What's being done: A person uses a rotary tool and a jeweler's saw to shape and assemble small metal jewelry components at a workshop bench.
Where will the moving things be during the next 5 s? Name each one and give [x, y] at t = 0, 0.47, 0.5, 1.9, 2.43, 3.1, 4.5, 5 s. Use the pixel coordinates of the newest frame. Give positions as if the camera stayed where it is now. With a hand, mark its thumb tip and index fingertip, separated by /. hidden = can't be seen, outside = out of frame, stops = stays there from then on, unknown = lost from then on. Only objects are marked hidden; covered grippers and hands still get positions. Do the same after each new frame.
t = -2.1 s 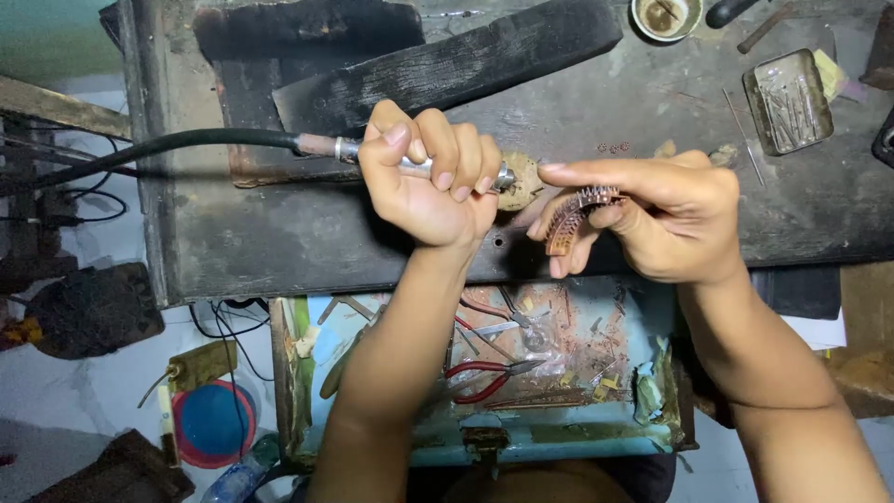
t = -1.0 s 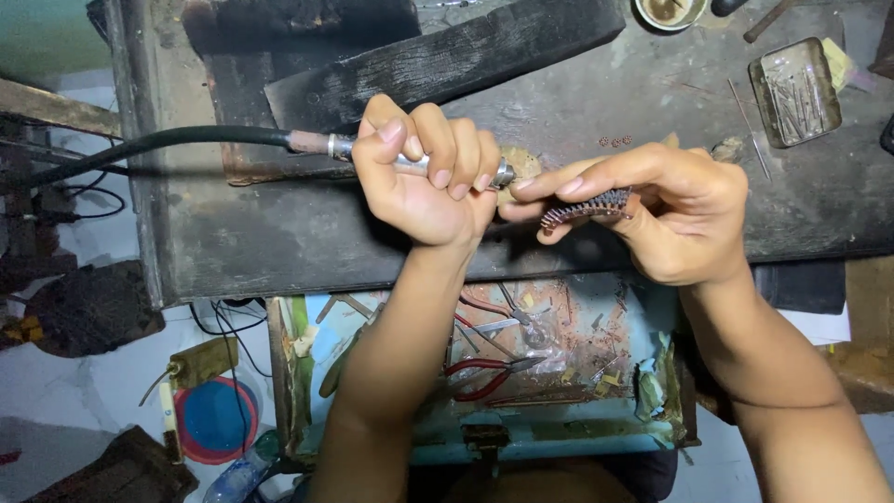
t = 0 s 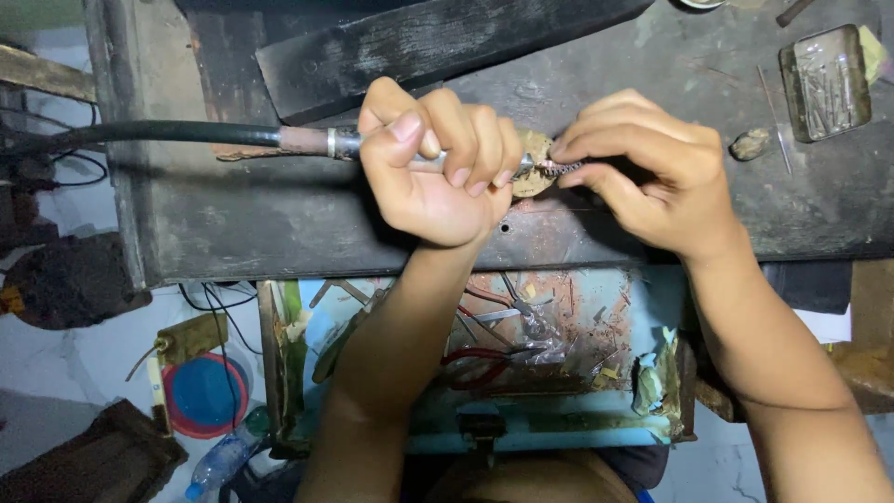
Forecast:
silver flex-shaft rotary tool handpiece: [422, 156] [419, 159] [418, 159] [420, 154] [428, 153] [430, 139] [433, 103] [435, 106]
left hand: [410, 118]/[413, 138] [436, 130]/[425, 135] [437, 131]/[427, 136] [439, 129]/[428, 130] [449, 123]/[442, 133] [457, 101]/[449, 121] [467, 53]/[459, 91] [480, 57]/[475, 91]
right hand: [560, 176]/[567, 163] [575, 172]/[581, 167] [577, 171]/[581, 166] [572, 169]/[593, 167] [571, 168]/[591, 168] [566, 167]/[582, 164] stops

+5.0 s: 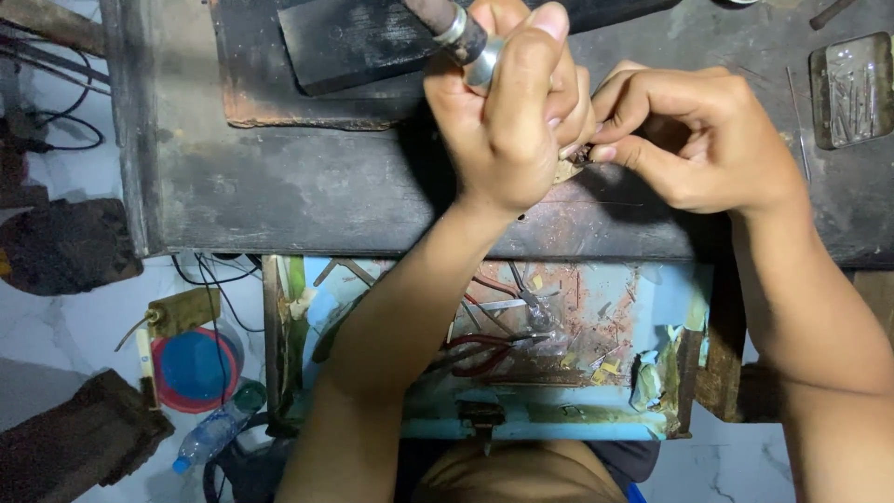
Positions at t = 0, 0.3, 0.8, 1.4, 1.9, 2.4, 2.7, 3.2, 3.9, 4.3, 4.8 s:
silver flex-shaft rotary tool handpiece: [500, 80] [499, 81] [500, 95] [484, 111] [497, 116] [482, 104] [439, 107] [386, 92] [396, 151] stops
long curved copper lattice bracelet piece: [581, 154] [581, 154] [582, 155] [580, 157] [580, 158] [573, 157] [580, 143] [674, 195] [683, 210] [615, 243] [626, 244]
left hand: [550, 30]/[538, 68] [545, 38]/[536, 67] [547, 54]/[530, 78] [523, 70]/[508, 94] [533, 80]/[516, 101] [514, 61]/[497, 82] [449, 50]/[441, 73] [352, 89]/[365, 104] [456, 231]/[467, 189] [581, 236]/[617, 225] [590, 235]/[634, 230]
right hand: [599, 155]/[622, 154] [597, 154]/[620, 153] [598, 155]/[621, 155] [600, 158]/[618, 157] [600, 158]/[609, 154] [599, 158]/[607, 154] [612, 141]/[627, 148] [699, 198]/[692, 221] [682, 272]/[683, 269] [611, 262]/[623, 255] [619, 275]/[641, 260]

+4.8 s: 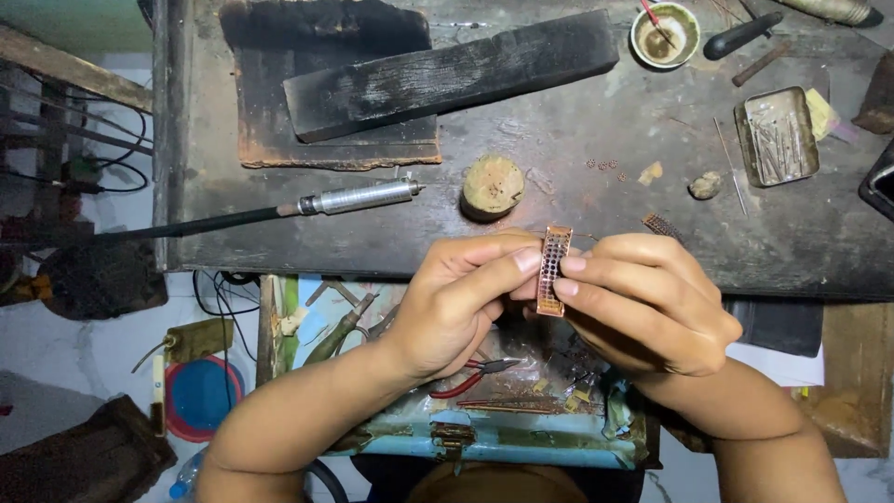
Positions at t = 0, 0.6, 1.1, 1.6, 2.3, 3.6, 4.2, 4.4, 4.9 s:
long curved copper lattice bracelet piece: [553, 270] [553, 270] [545, 264] [552, 258] [555, 282] [558, 278] [554, 273] [549, 265] [554, 231]
left hand: [523, 262]/[559, 258] [524, 266]/[554, 260] [529, 257]/[560, 245] [533, 272]/[549, 248] [532, 279]/[556, 272] [539, 296]/[548, 279] [529, 279]/[549, 261] [526, 263]/[557, 251] [523, 252]/[525, 207]
right hand: [552, 297]/[563, 283] [547, 298]/[564, 280] [555, 269]/[589, 237] [559, 258]/[579, 232] [563, 273]/[585, 253] [564, 272]/[573, 256] [560, 264]/[574, 247] [560, 270]/[585, 257] [568, 224]/[578, 206]

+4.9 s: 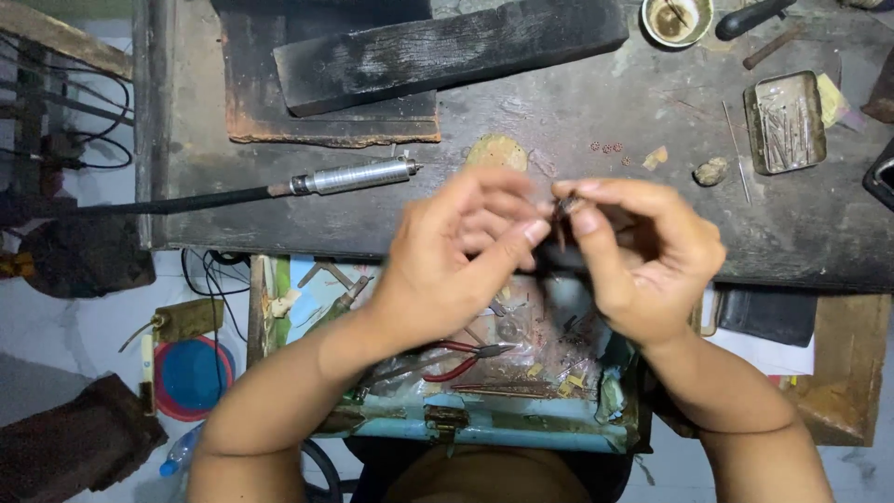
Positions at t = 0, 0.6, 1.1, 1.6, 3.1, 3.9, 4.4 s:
silver flex-shaft rotary tool handpiece: [355, 176] [360, 180] [415, 208] [407, 207] [420, 213] [421, 208] [408, 202]
long curved copper lattice bracelet piece: [564, 217] [548, 162] [524, 189] [517, 199] [522, 196] [520, 192] [571, 151]
left hand: [533, 238]/[537, 190] [398, 178]/[385, 158] [470, 197]/[454, 166] [454, 185]/[448, 179] [463, 197]/[454, 142] [485, 191]/[457, 144] [482, 189]/[452, 145]
right hand: [579, 209]/[592, 191] [555, 169]/[559, 152] [530, 189]/[534, 158] [533, 197]/[537, 170] [528, 188]/[533, 168] [533, 182]/[532, 160] [569, 158]/[577, 139]

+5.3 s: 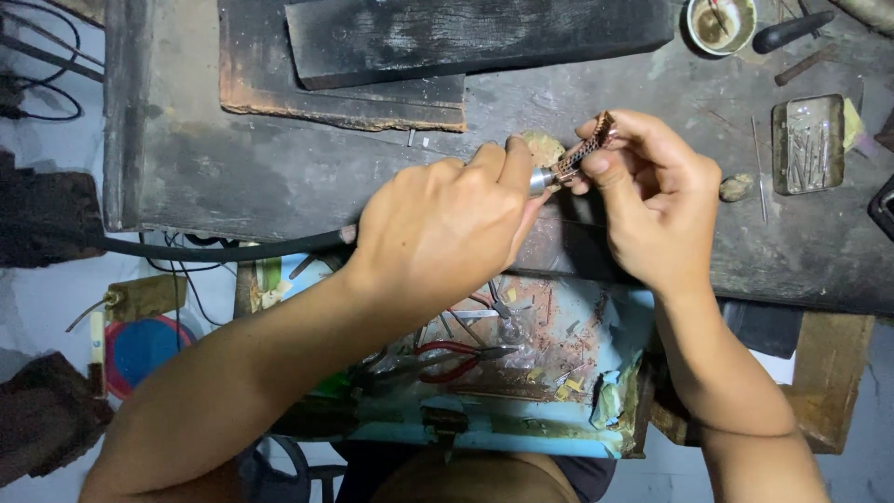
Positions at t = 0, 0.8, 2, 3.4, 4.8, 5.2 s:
silver flex-shaft rotary tool handpiece: [468, 203] [466, 209] [467, 205] [459, 168] [462, 156] [429, 180]
left hand: [523, 189]/[498, 146] [520, 194]/[500, 130] [528, 189]/[499, 134] [523, 168]/[477, 180] [512, 155]/[490, 171] [491, 188]/[447, 163]
right hand: [586, 153]/[589, 128] [587, 148]/[580, 133] [581, 148]/[576, 132] [578, 147]/[558, 123] [569, 149]/[554, 117] [594, 143]/[588, 102]

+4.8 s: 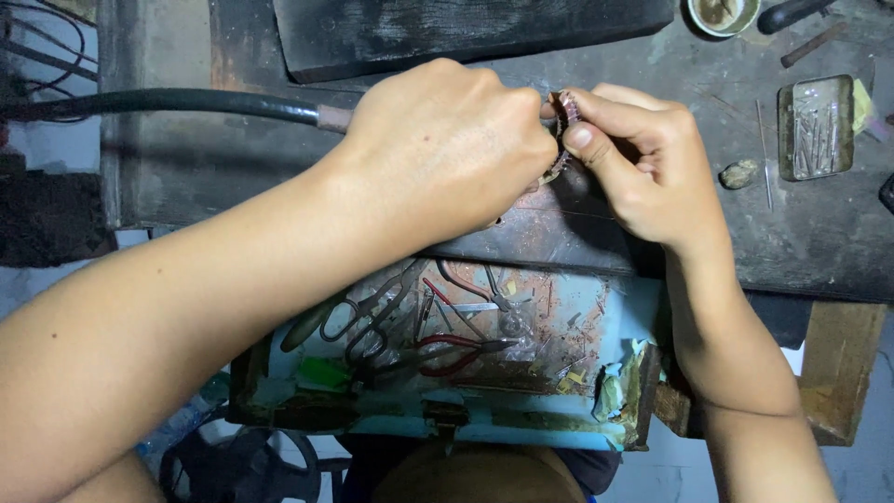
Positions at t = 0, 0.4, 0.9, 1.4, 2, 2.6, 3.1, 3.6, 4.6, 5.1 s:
silver flex-shaft rotary tool handpiece: [454, 144] [420, 169] [393, 177] stops
long curved copper lattice bracelet piece: [567, 134] [584, 123] [733, 204] [737, 273] [669, 325] [651, 324] [648, 323] [633, 323] [618, 332] [616, 332]
thin copper wire: hidden hidden [613, 220] [598, 294] [569, 438] [556, 425] [561, 418] [554, 401] [563, 424] [549, 423]
left hand: [505, 141]/[483, 158] [484, 176]/[438, 151] [504, 221]/[514, 206] [583, 237]/[585, 220] [583, 384]/[593, 395] [588, 373]/[587, 371] [584, 379]/[583, 376] [578, 370]/[569, 367] [584, 385]/[584, 373] [577, 357]/[584, 358]
right hand: [565, 134]/[550, 100] [591, 126]/[584, 83] [724, 217]/[760, 190] [712, 286]/[770, 270] [648, 338]/[692, 316] [631, 338]/[672, 315] [629, 335]/[670, 315] [612, 334]/[661, 321] [603, 343]/[648, 328] [597, 342]/[645, 333]

